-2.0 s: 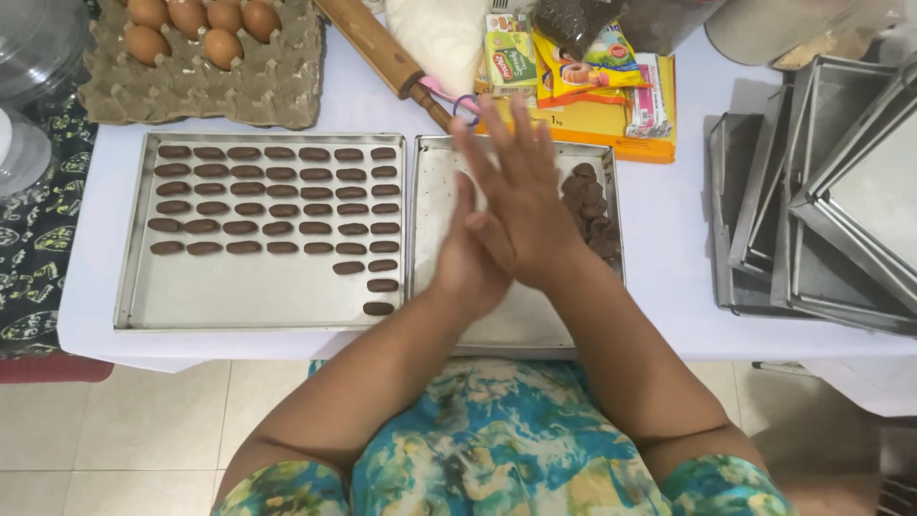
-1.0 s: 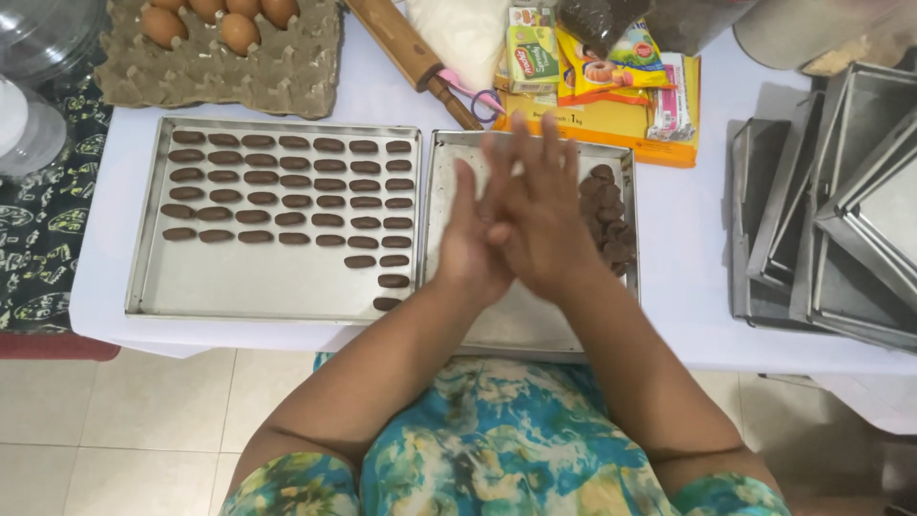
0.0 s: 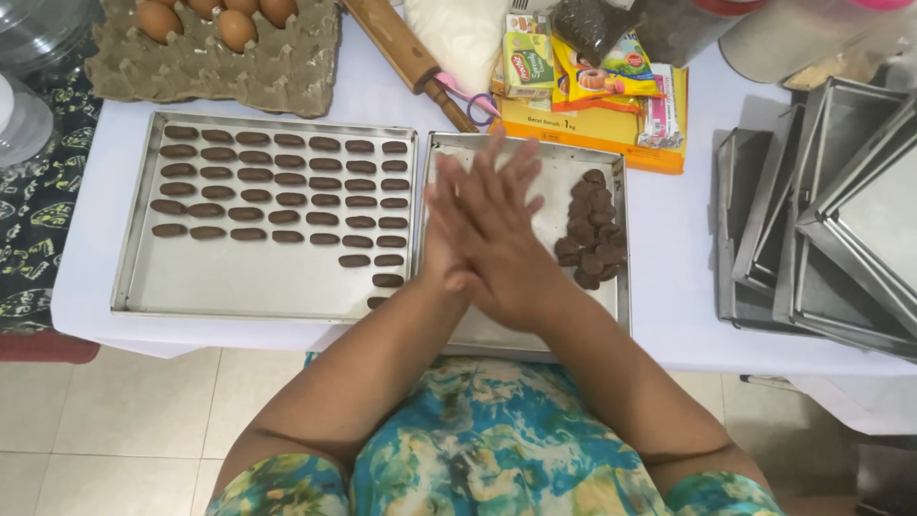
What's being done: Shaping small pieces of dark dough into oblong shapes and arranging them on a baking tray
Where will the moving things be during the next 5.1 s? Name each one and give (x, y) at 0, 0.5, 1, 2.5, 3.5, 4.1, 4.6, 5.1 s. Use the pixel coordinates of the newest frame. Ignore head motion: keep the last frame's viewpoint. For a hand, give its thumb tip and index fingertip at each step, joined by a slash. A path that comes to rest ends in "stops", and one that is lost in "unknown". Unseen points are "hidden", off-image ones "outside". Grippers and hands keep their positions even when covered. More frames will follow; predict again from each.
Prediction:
small dark dough piece: hidden hidden hidden (481, 240) (513, 212) (324, 222) (290, 261) (287, 263)
left hand: (437, 155)/(509, 127) (457, 218)/(475, 163) (446, 240)/(464, 177) (420, 145)/(512, 111) (512, 220)/(511, 195) (328, 234)/(322, 212) (318, 267)/(317, 247) (313, 265)/(316, 246)
right hand: (448, 283)/(427, 196) (501, 218)/(493, 129) (508, 178)/(503, 106) (509, 239)/(500, 209) (514, 223)/(518, 203) (499, 232)/(490, 207) (500, 232)/(488, 213) (499, 232)/(488, 215)

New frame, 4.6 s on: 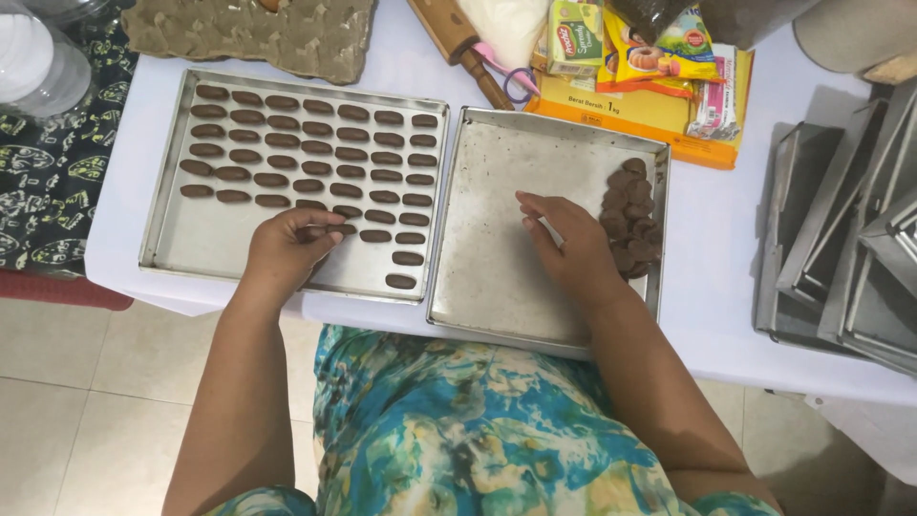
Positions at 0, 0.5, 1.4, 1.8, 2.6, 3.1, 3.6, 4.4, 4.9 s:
small dark dough piece: (311, 232) (308, 234) hidden hidden (340, 229) stops
left hand: (338, 241)/(339, 220) (333, 239)/(337, 219) (367, 244)/(374, 229) (341, 243)/(343, 225) (344, 231)/(345, 212) (516, 194)/(520, 171) (523, 174)/(543, 169) (522, 170)/(547, 169) (490, 156)/(551, 153)
right hand: (527, 220)/(516, 199) (525, 220)/(516, 201) (526, 219)/(516, 201) (527, 219)/(516, 201) (524, 218)/(515, 201) (602, 197)/(582, 180) (600, 231)/(593, 220) (585, 228)/(583, 223) (502, 233)/(501, 213)

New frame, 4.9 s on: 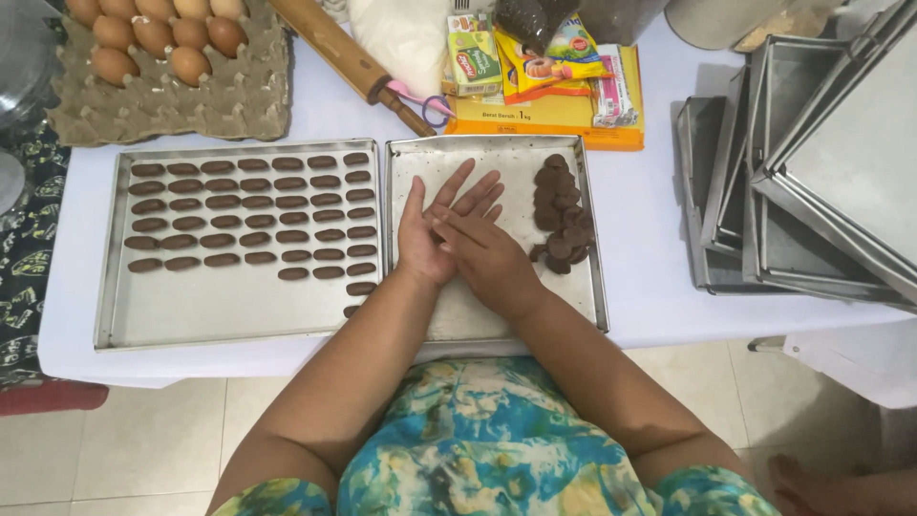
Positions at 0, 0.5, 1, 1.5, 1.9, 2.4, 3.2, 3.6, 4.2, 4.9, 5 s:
left hand: (418, 177)/(473, 164) (423, 178)/(483, 167) (430, 175)/(480, 164) (445, 183)/(488, 172) (452, 213)/(496, 187) (431, 171)/(509, 150) (391, 168)/(475, 133) (416, 177)/(490, 145) (371, 164)/(450, 113) (439, 224)/(451, 143) (438, 194)/(462, 143)
right hand: (437, 243)/(431, 225) (453, 235)/(446, 214) (452, 241)/(444, 215) (452, 240)/(441, 232) (457, 238)/(445, 179) (405, 319)/(380, 216) (432, 248)/(417, 165) (438, 227)/(426, 138) (428, 267)/(413, 176) (417, 275)/(393, 184) (441, 235)/(427, 143)

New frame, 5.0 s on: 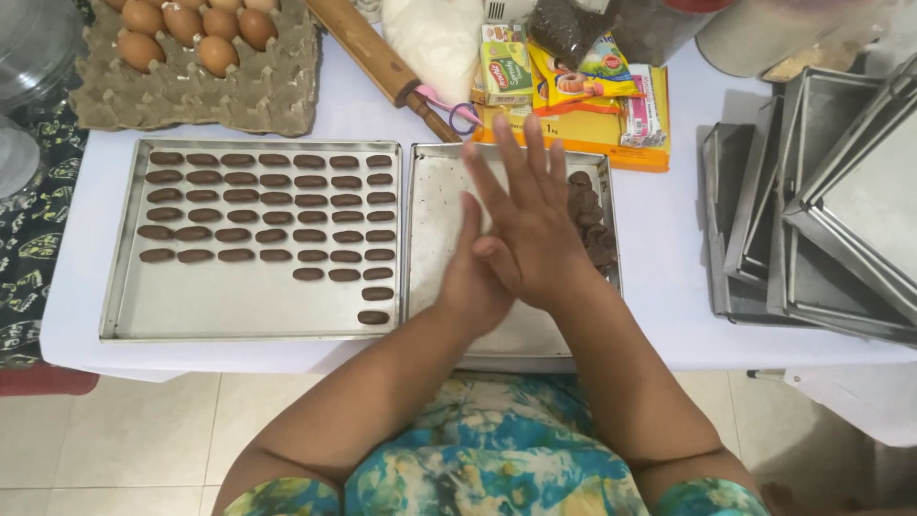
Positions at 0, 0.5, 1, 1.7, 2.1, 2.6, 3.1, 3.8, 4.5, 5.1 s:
small dark dough piece: hidden hidden hidden hidden (483, 255) hidden hidden (471, 259) (455, 250) (454, 248)
left hand: (471, 211)/(496, 160) (442, 179)/(518, 155) (418, 177)/(494, 141) (480, 223)/(510, 172) (427, 183)/(504, 161) (456, 188)/(502, 165) (445, 184)/(528, 170) (440, 175)/(517, 161) (417, 177)/(482, 154) (401, 179)/(472, 149)
right hand: (475, 254)/(465, 159) (470, 245)/(465, 152) (461, 250)/(454, 162) (433, 284)/(408, 198) (491, 215)/(464, 135) (464, 208)/(462, 140) (490, 198)/(487, 127) (514, 224)/(484, 156) (498, 199)/(489, 170) (475, 221)/(462, 215)

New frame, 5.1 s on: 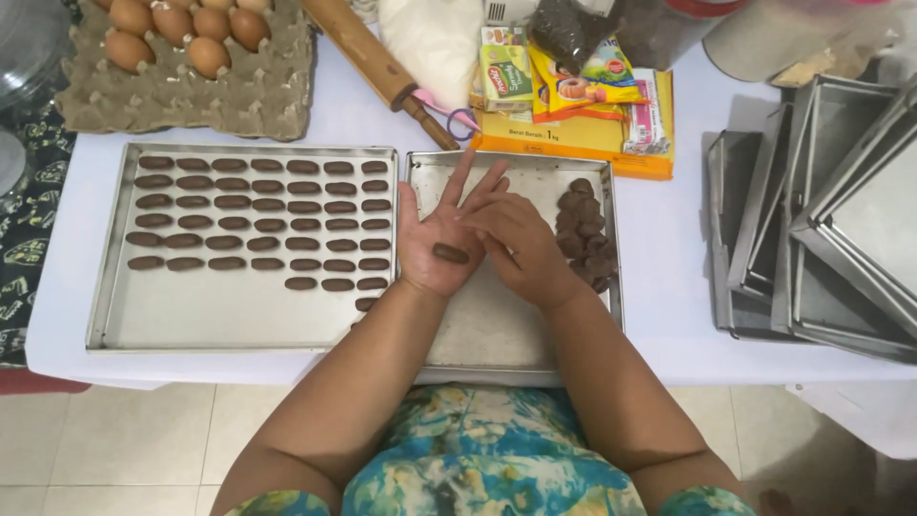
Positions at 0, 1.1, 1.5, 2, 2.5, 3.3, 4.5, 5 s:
small dark dough piece: (450, 254) (461, 269) (462, 268) (460, 264) (455, 261) (456, 257) (456, 251) (468, 228)
left hand: (396, 182)/(470, 152) (435, 181)/(513, 178) (436, 181)/(513, 179) (431, 181)/(507, 175) (421, 181)/(498, 168) (419, 180)/(490, 166) (406, 182)/(471, 163) (413, 181)/(467, 166)
right hand: (471, 229)/(457, 223) (464, 290)/(445, 253) (464, 288)/(445, 257) (458, 290)/(438, 249) (461, 276)/(447, 231) (452, 270)/(440, 234) (444, 268)/(440, 235) (459, 239)/(454, 218)

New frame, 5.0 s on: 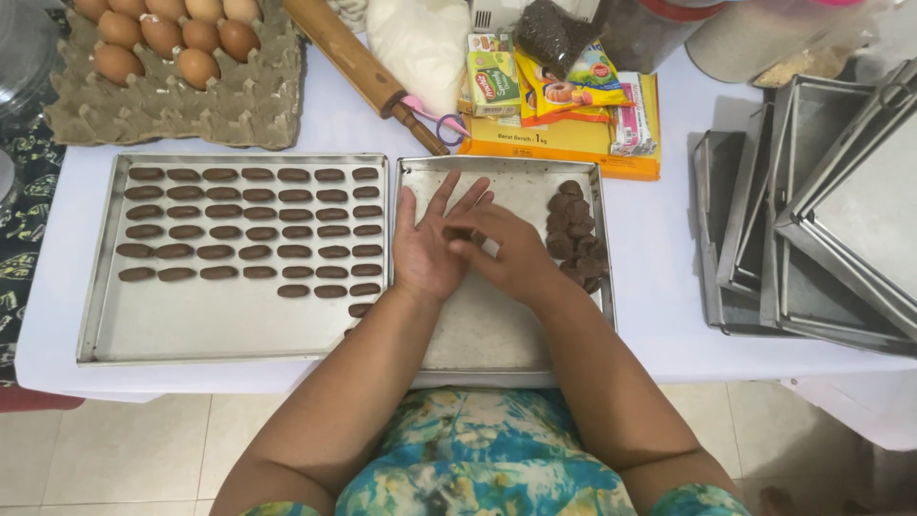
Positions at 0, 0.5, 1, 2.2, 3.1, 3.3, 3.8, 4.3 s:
small dark dough piece: (458, 234) (486, 213) (486, 207) (486, 198) (485, 198) (486, 199) (480, 197) (283, 224)
left hand: (403, 189)/(456, 173) (472, 204)/(477, 190) (468, 204)/(471, 192) (464, 196)/(473, 186) (466, 199)/(469, 186) (467, 199)/(470, 186) (472, 200)/(472, 184) (288, 237)/(275, 214)
right hand: (450, 245)/(444, 225) (483, 221)/(475, 202) (484, 215)/(480, 194) (487, 202)/(486, 182) (486, 201)/(486, 184) (486, 201)/(486, 184) (499, 190)/(496, 174) (506, 193)/(501, 173)

